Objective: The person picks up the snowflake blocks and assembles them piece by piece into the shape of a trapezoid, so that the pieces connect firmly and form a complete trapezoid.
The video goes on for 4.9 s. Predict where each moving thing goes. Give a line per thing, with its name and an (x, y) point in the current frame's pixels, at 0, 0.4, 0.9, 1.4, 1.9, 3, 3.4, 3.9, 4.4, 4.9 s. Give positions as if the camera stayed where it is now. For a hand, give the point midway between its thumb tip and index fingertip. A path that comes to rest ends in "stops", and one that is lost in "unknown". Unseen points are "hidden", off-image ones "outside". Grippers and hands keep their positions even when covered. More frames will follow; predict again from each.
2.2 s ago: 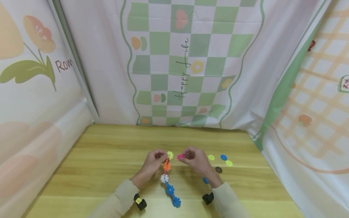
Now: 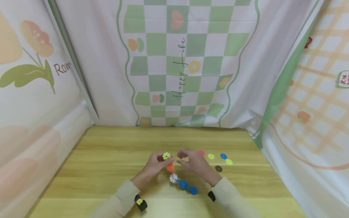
multicolored snowflake block chain: (174, 178) (173, 176) (172, 174) (172, 171) (173, 168) (173, 168) (174, 169) (173, 170) (172, 167) (170, 167)
brown snowflake block: hidden (186, 153) (186, 153) (187, 152) (184, 152) (175, 155) (172, 156) (172, 158) (171, 156) (169, 155)
left hand: (180, 159) (177, 158) (176, 158) (176, 158) (176, 156) (177, 157) (177, 156) (178, 158) (178, 156) (175, 154)
right hand: (184, 159) (194, 152) (192, 155) (194, 153) (191, 154) (180, 158) (179, 159) (177, 161) (196, 155) (207, 163)

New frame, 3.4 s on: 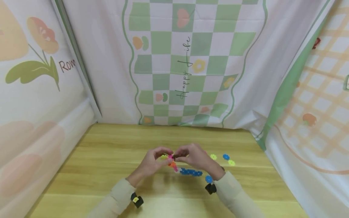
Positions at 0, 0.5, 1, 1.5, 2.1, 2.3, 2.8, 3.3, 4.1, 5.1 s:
pink snowflake block: (170, 157) hidden hidden hidden hidden hidden hidden hidden (166, 159) (164, 161)
purple snowflake block: (203, 165) (203, 165) (203, 165) (202, 164) (198, 160) (194, 158) (182, 157) (178, 158) (178, 160) (175, 161)
left hand: (179, 156) (181, 158) (180, 155) (177, 154) (177, 154) (178, 154) (177, 154) (178, 156) (180, 159) (184, 163)
right hand: (181, 159) (180, 161) (199, 155) (210, 163) (207, 160) (202, 159) (191, 156) (186, 156) (186, 157) (206, 151)

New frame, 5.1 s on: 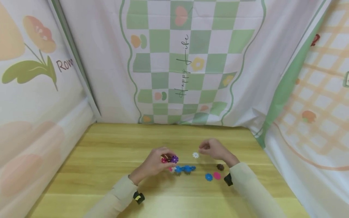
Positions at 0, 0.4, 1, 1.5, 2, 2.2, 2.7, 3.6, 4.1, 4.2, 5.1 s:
white snowflake block: (196, 155) (196, 155) (192, 155) (185, 154) (180, 158) (179, 157) (177, 158) (177, 155) stops
blue snowflake block: (209, 177) (209, 177) (209, 177) (209, 177) (209, 177) (209, 177) (209, 177) (209, 177) (208, 176) (208, 176) (185, 152)
left hand: (184, 161) (183, 161) (183, 161) (183, 161) (183, 161) (182, 160) (183, 160) (183, 155) stops
right hand: (205, 150) (204, 155) (201, 155) (194, 155) (188, 158) (187, 158) (186, 158) (211, 166) (216, 177) (216, 177) (195, 152)

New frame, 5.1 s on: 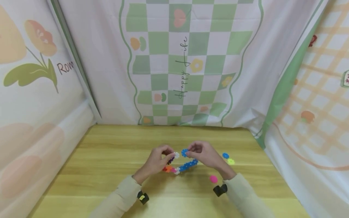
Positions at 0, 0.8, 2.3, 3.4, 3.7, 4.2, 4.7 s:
blue snowflake block: (185, 153) (180, 152) (178, 151) stops
right hand: (194, 153) (190, 151) (186, 147) (182, 155) (182, 154) (199, 155) (220, 180)

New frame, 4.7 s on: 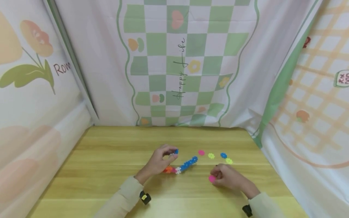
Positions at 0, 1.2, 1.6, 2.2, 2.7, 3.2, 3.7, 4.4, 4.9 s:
multicolored snowflake block chain: (175, 170) (175, 173) (174, 174) (175, 176) (182, 175) (180, 176) stops
blue snowflake block: (176, 151) (176, 153) (176, 154) (178, 153) (182, 158) stops
pink snowflake block: (212, 179) (184, 149) (181, 151) (183, 150) (187, 154) stops
pink snowflake block: (201, 153) (201, 153) (201, 153) (201, 153) (201, 153) (201, 153) (201, 153) (200, 148) (193, 148)
left hand: (186, 153) (186, 154) (186, 154) (189, 153) (193, 154) stops
right hand: (218, 179) (191, 150) (188, 152) (190, 151) (198, 150) (209, 149) (207, 152) (206, 147) (199, 146)

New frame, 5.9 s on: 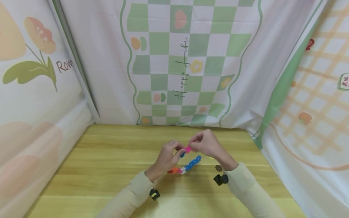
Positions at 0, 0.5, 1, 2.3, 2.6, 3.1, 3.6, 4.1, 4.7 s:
multicolored snowflake block chain: (178, 171) (178, 173) (179, 175) (175, 176) stops
yellow-green snowflake block: (211, 156) (211, 156) (211, 156) (211, 157) (208, 154) (196, 143) (189, 144) stops
right hand: (197, 145) (194, 146) (207, 145) (218, 158) (216, 153) (205, 142) (198, 144) stops

